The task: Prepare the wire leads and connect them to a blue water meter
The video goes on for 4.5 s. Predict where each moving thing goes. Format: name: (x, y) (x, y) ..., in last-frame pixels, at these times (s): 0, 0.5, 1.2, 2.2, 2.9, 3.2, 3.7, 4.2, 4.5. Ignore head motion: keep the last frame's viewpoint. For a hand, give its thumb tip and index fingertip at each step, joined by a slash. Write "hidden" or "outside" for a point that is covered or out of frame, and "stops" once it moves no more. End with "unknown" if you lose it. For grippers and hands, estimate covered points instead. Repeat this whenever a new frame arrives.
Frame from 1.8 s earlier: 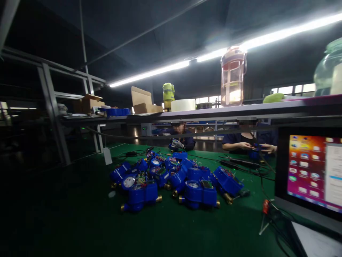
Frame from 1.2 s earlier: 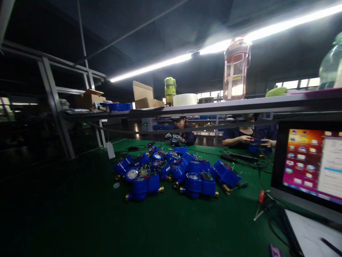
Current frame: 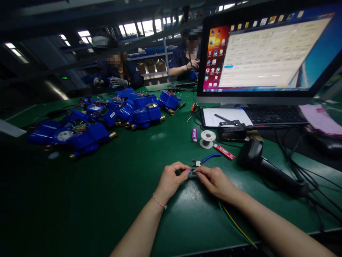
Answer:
multicolored wire leads with green and yellow clips: (220, 203) (220, 206) (221, 203) (222, 205) (225, 203) (225, 202) (225, 204) stops
right hand: (197, 174)/(192, 175) (197, 177)/(193, 176) (197, 174)/(195, 179) (198, 177)/(194, 182) (198, 176)/(196, 182) stops

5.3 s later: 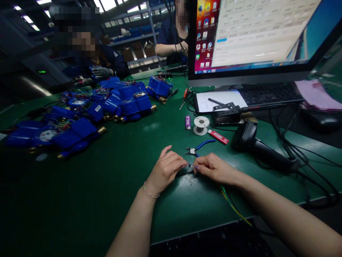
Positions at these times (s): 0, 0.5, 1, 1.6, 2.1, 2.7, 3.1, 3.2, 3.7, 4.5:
left hand: (182, 165)/(187, 166) (187, 173)/(186, 173) (186, 171)/(188, 172) (189, 172)/(189, 174) (185, 169)/(188, 170) (188, 171)/(189, 172) (188, 169)/(188, 171) (188, 169)/(188, 171) (185, 166)/(187, 167) (187, 165)/(188, 167)
right hand: (195, 169)/(196, 175) (194, 173)/(199, 180) (191, 170)/(196, 178) (191, 170)/(198, 178) (191, 167)/(194, 176) (191, 169)/(197, 177) (191, 167)/(195, 176) (191, 167)/(194, 175) (191, 164)/(193, 173) (191, 161)/(193, 169)

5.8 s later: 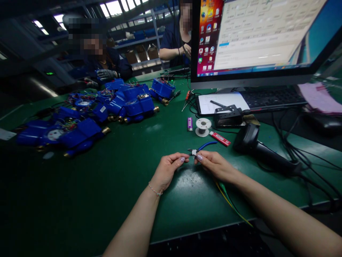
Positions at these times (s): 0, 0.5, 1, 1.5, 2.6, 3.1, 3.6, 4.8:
multicolored wire leads with green and yellow clips: (222, 186) (220, 190) (219, 195) (219, 194) (218, 194) (219, 192) (219, 186) (217, 181)
left hand: (186, 158)/(188, 157) (188, 167)/(183, 166) (194, 170)/(186, 171) (193, 165)/(187, 168) (197, 167)/(190, 168) (192, 163)/(187, 167) (189, 160)/(190, 162) (178, 154)/(178, 155)
right hand: (197, 157)/(195, 165) (194, 164)/(196, 169) (191, 183)/(192, 175) (191, 177)/(194, 174) (193, 174)/(195, 172) (192, 171)/(195, 172) (198, 159)/(197, 166) (197, 155)/(194, 157)

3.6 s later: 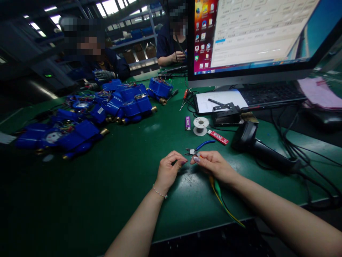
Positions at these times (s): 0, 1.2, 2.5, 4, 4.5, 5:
multicolored wire leads with green and yellow clips: (215, 186) (215, 181) (216, 192) stops
left hand: (187, 160)/(187, 162) (175, 154)/(175, 155) (189, 163)/(189, 160) (189, 164)/(190, 160) (186, 163)/(189, 165) (188, 165)/(188, 166)
right hand: (194, 159)/(194, 166) (194, 155)/(191, 157) (188, 166)/(197, 177) (193, 163)/(193, 181) (192, 167)/(195, 188) (192, 167)/(195, 188)

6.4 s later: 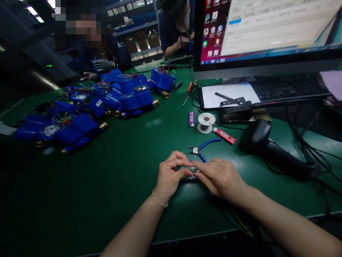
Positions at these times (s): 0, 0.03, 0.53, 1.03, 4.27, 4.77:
multicolored wire leads with green and yellow clips: (228, 209) (228, 209) (229, 209) (229, 209) (191, 164) (191, 164)
left hand: (194, 172)/(192, 167) (194, 172)/(192, 167) (192, 167)/(192, 166) (194, 168)/(194, 169) (182, 199)/(178, 169) outside
right hand: (197, 173)/(191, 165) (197, 173)/(191, 165) (195, 176)/(197, 177) (195, 177)/(199, 179) unknown

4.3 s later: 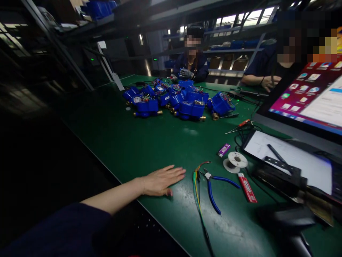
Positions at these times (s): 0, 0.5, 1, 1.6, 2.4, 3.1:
multicolored wire leads with green and yellow clips: (197, 183) (197, 183) (198, 184) (198, 186) (188, 218) (162, 185)
left hand: (174, 193)/(185, 175) (78, 167)/(80, 169) (124, 173)/(125, 171) (159, 188)/(163, 145) (175, 189)/(168, 153) (169, 158)/(169, 159)

